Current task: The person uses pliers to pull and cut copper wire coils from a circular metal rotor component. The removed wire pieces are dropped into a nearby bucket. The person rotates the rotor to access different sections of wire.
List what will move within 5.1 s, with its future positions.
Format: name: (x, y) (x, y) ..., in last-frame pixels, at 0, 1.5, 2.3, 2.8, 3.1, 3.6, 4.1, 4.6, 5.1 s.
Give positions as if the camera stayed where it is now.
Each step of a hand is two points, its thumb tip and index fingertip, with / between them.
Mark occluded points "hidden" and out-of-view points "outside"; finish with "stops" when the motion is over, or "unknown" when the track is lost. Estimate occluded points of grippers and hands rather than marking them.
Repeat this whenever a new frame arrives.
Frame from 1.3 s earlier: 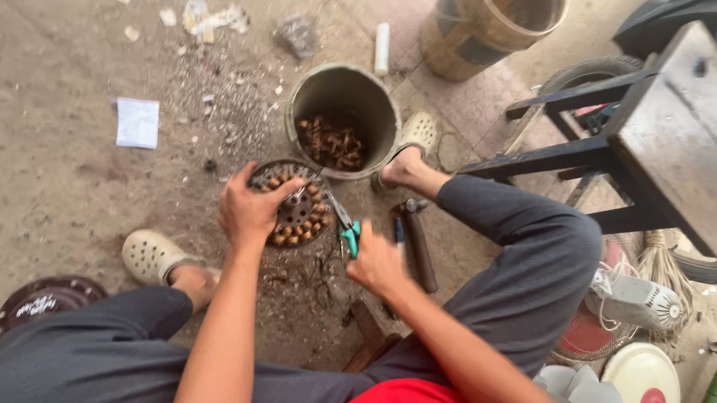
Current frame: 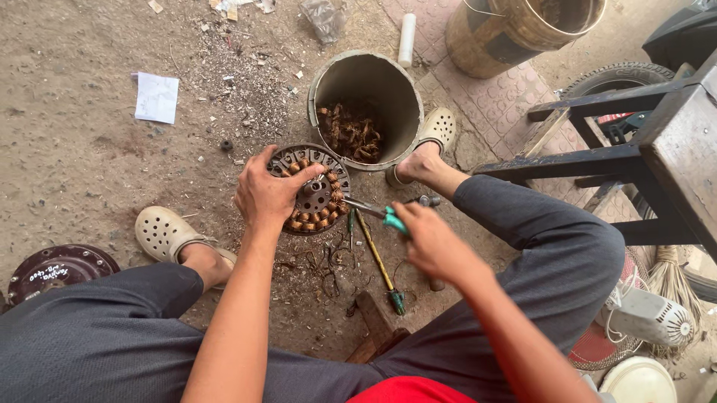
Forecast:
green-handled pliers: (384, 214) (374, 223) (375, 225) (374, 227) (382, 221) (376, 214) (428, 184) (409, 172) (397, 234)
small copper wire coil: (341, 206) (343, 210) (344, 207) (346, 208) (351, 209) (343, 187) (410, 137) hidden hidden
left hand: (324, 170)/(273, 148) (325, 169)/(275, 148) (327, 171)/(275, 148) (327, 171)/(274, 149) (305, 154)/(273, 149) (299, 149)/(268, 143) (296, 152)/(264, 149) (290, 153)/(264, 156) (290, 156)/(269, 160)
right hand: (411, 238)/(395, 203) (390, 243)/(387, 204) (376, 238)/(385, 249) (379, 238)/(387, 233) (388, 242)/(392, 230) (386, 243)/(391, 239) (407, 211)/(416, 216) (405, 188)/(407, 168) (394, 260)/(388, 249)

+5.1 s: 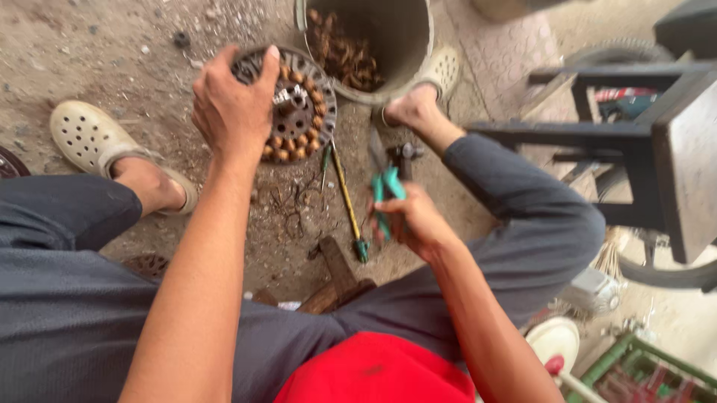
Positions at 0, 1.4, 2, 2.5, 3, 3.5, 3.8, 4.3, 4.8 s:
green-handled pliers: (384, 177) (361, 187) (343, 192) (343, 186) (342, 196) (352, 165) (349, 182) (351, 176) (351, 168)
left hand: (270, 56)/(242, 59) (267, 56)/(232, 58) (271, 54)/(233, 54) (270, 56)/(235, 56) (290, 65)/(232, 52) (311, 74)/(237, 44) (308, 76)/(236, 52) (307, 74)/(234, 51) (304, 69)/(232, 48)
right hand: (376, 205)/(371, 193) (353, 221)/(350, 215) (346, 218)/(342, 204) (349, 203)/(363, 203) (342, 225)/(341, 216) (362, 174)/(368, 165) (344, 214)/(338, 195) (353, 203)/(343, 200) (359, 183)/(365, 169)

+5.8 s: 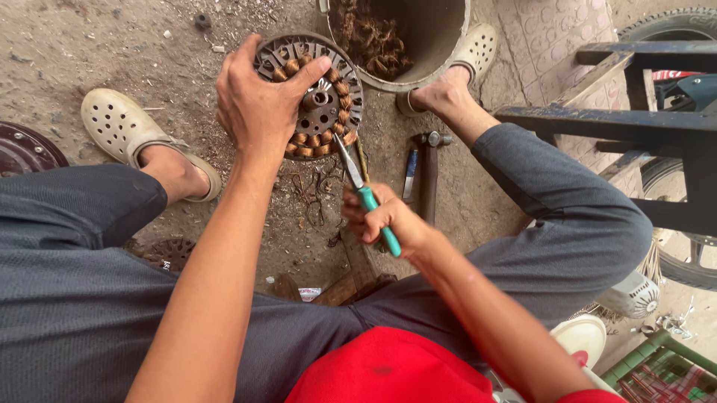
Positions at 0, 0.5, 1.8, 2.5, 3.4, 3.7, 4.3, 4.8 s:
green-handled pliers: (363, 191) (345, 193) hidden hidden (354, 159) (348, 162) (363, 159) (353, 167)
round metal rotor with copper coils: (310, 100) (321, 95) hidden hidden (304, 90) stops
small copper wire coil: (348, 138) (349, 138) hidden hidden (340, 111) (340, 111) hidden hidden
left hand: (327, 67)/(253, 37) (343, 64)/(285, 29) unknown
right hand: (369, 234)/(358, 204) (353, 232)/(341, 208) (499, 120)/(487, 90) (400, 166)/(370, 151) (377, 177)/(322, 170) (380, 186)/(314, 169) (373, 188)/(370, 182) (360, 198)/(353, 174)

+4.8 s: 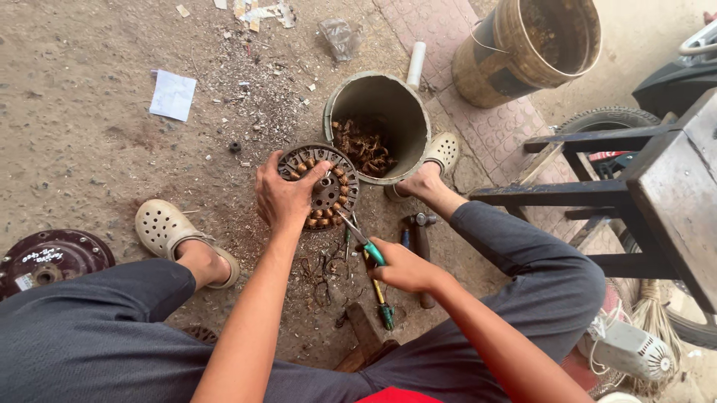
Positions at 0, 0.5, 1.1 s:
right hand: (376, 271)/(367, 250) (384, 258)/(359, 274) (370, 267)/(378, 263)

